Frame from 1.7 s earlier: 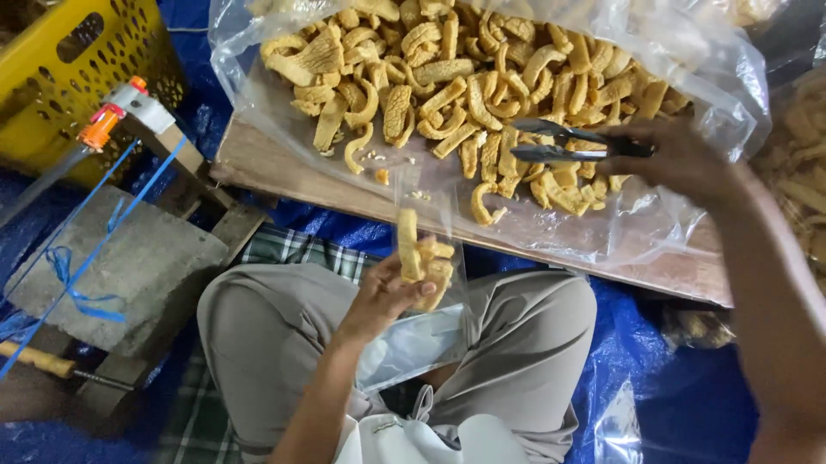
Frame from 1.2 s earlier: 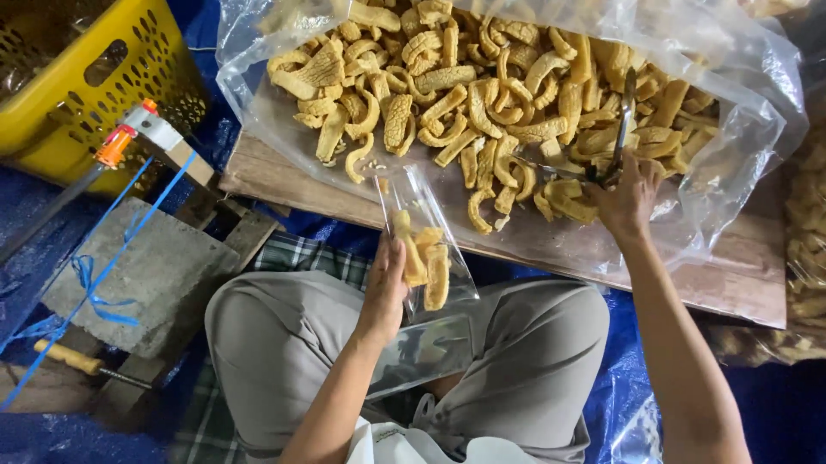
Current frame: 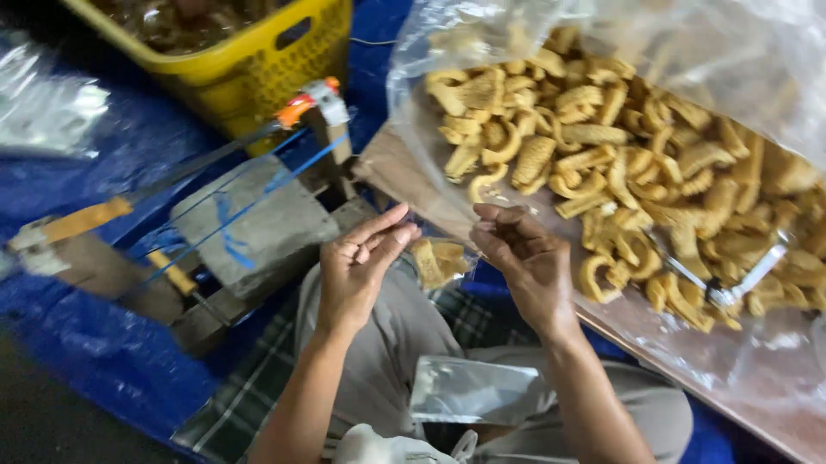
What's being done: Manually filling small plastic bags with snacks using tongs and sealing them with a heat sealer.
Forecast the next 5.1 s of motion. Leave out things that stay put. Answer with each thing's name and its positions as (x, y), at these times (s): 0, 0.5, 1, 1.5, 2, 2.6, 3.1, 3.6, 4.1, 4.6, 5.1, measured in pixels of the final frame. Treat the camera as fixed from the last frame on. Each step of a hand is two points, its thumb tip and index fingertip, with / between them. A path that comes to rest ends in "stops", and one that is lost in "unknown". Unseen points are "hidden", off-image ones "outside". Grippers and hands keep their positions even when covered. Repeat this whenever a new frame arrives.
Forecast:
small clear plastic snack bag: (441, 258) (266, 238) (224, 222) (222, 218) (285, 307) hidden hidden hidden hidden hidden hidden
small clear plastic snack bag: hidden hidden hidden hidden hidden hidden (475, 373) (521, 401) (559, 384) (569, 378) (536, 316)
left hand: (408, 237)/(404, 211) (211, 220)/(196, 239) (162, 210)/(156, 240) (159, 208)/(154, 236) (224, 246)/(230, 250) (483, 415)/(492, 390) (491, 382)/(500, 375) (524, 409)/(520, 362) (481, 322)/(507, 349) (494, 349)/(503, 347) (491, 315)/(497, 308)
right hand: (472, 239)/(478, 225) (278, 187)/(293, 191) (231, 167)/(238, 173) (228, 163)/(235, 167) (264, 246)/(266, 257) (396, 267)/(387, 265) (525, 356)/(516, 353) (576, 404)/(576, 402) (639, 424)/(637, 425) (651, 424)/(648, 421) (712, 332)/(723, 336)

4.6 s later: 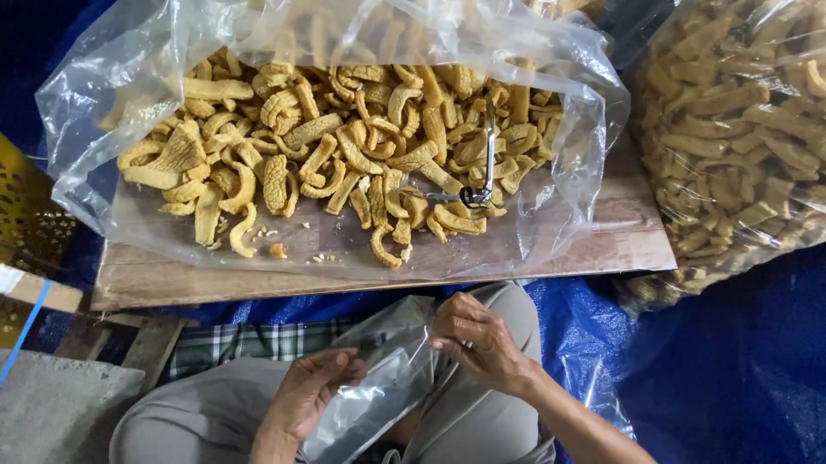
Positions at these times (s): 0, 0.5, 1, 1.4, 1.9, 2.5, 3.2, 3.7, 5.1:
metal tongs: (474, 182) (474, 182) (488, 163) (478, 190) (446, 260) (439, 139) (445, 202) (518, 256) (486, 216)
small clear plastic snack bag: (391, 345) (359, 309) (415, 251) (425, 235) (421, 271) (340, 273) (367, 263) (385, 296) (377, 305)
left hand: (341, 362)/(352, 353) (319, 339)/(327, 325) (383, 267)/(392, 263) (398, 246)/(397, 230) (400, 277)/(406, 275) (314, 312)/(322, 304) (352, 293)/(365, 285) (354, 317)/(364, 308) (351, 321)/(370, 306)
right hand: (428, 348)/(431, 344) (456, 236)/(459, 236) (471, 212)/(464, 189) (451, 200)/(438, 195) (422, 292)/(446, 190) (432, 158)/(428, 136) (422, 237)/(427, 193) (518, 280)/(530, 255) (471, 261)/(477, 220)

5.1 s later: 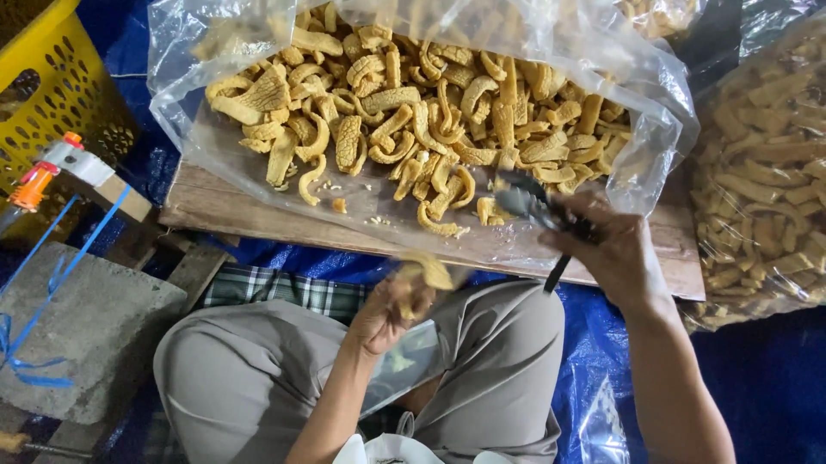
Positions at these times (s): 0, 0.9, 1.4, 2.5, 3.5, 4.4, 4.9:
metal tongs: (542, 209) (505, 187) (486, 180) (487, 234) (442, 153) (468, 169) (458, 187)
small clear plastic snack bag: (419, 275) (384, 234) (384, 237) (397, 256) (374, 294) (362, 241) (340, 241)
left hand: (393, 284)/(411, 274) (361, 266)/(362, 241) (357, 268)/(359, 246) (361, 275)/(386, 251) (359, 293)/(369, 257) (370, 267)/(347, 220) (347, 268)/(329, 234)
right hand: (539, 244)/(550, 206) (519, 203)/(524, 185) (521, 192)/(523, 181) (541, 223)/(522, 215) (442, 170)/(445, 136) (456, 186)/(452, 154) (439, 214)/(430, 185)

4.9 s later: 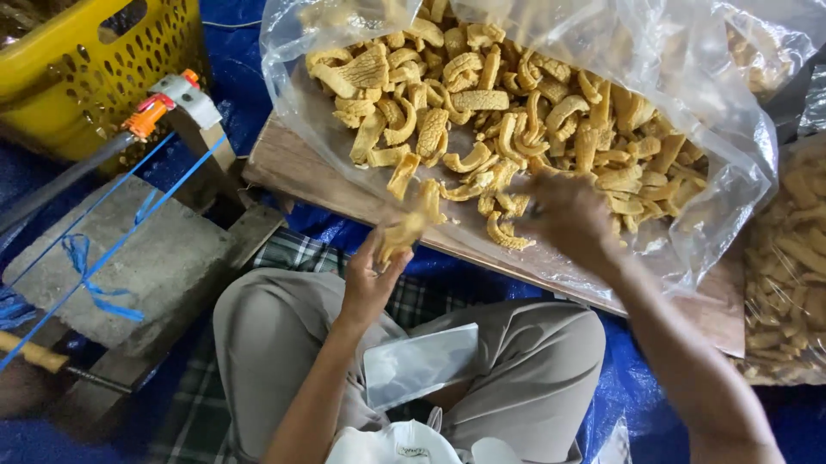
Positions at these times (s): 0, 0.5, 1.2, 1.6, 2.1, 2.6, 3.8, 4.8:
metal tongs: (532, 200) (548, 200) (597, 201) (612, 211) (572, 222) stops
small clear plastic snack bag: (407, 229) (410, 235) (470, 263) (534, 297) (538, 300) (372, 322) outside outside
left hand: (409, 257)/(397, 220) (403, 265)/(399, 229) (435, 297)/(431, 258) (472, 310)/(466, 280) (446, 263)/(444, 233) (312, 242)/(336, 232) outside outside
right hand: (510, 222)/(505, 192) (565, 224)/(548, 197) (615, 244)/(609, 184) (589, 231)/(634, 202) (481, 252)/(476, 253) (399, 242)/(395, 258) (14, 227)/(40, 232) (38, 247)/(49, 252)

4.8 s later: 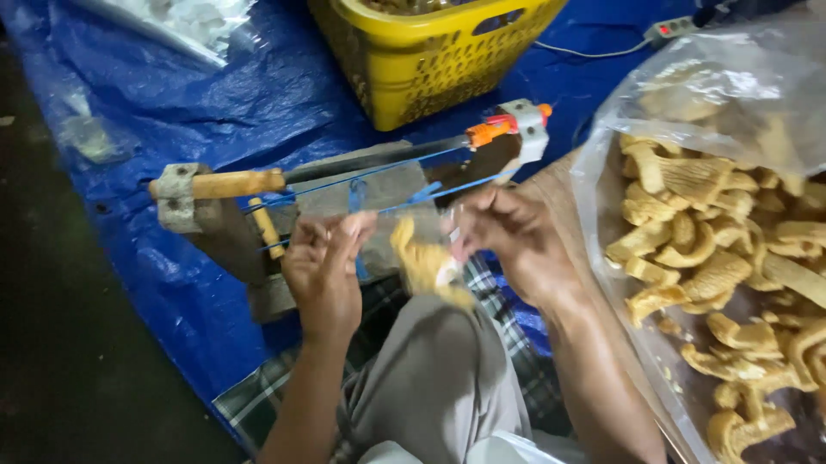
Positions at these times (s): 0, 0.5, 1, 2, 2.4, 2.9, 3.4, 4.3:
small clear plastic snack bag: (423, 258) outside hidden hidden hidden hidden hidden hidden
left hand: (353, 220)/(332, 243) outside outside outside outside (618, 455)/(618, 444) outside outside
right hand: (459, 218)/(455, 223) (691, 291)/(667, 232) outside outside outside outside outside outside

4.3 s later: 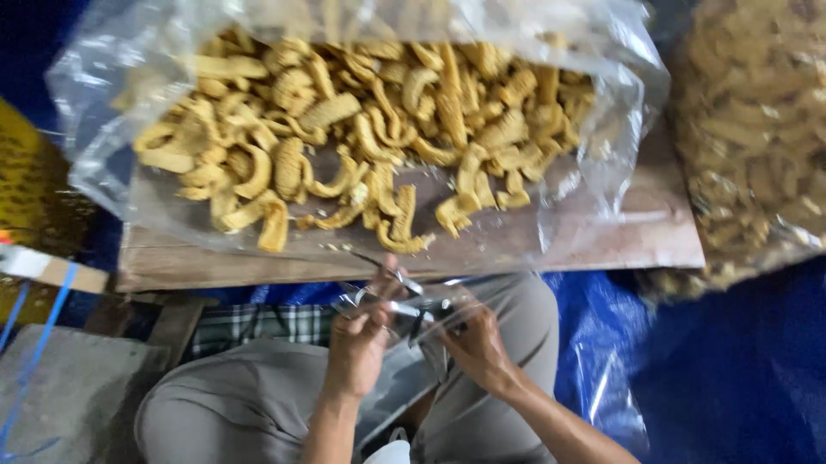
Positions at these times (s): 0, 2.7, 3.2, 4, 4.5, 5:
metal tongs: (407, 300) (345, 265) (368, 299) (484, 172) (471, 174) (457, 177)
small clear plastic snack bag: (413, 313) (396, 252) (393, 296) (367, 263) (361, 239) (357, 253)
left hand: (382, 319)/(383, 310) (352, 266)/(358, 257) (375, 299)/(375, 281) (309, 297)/(320, 289) (325, 271)/(341, 265) (328, 291)/(329, 278)
right hand: (434, 326)/(431, 301) (520, 234)/(508, 229) (373, 319)/(372, 300) (474, 180)/(491, 164) (492, 154)/(474, 145) (471, 155)/(474, 141)

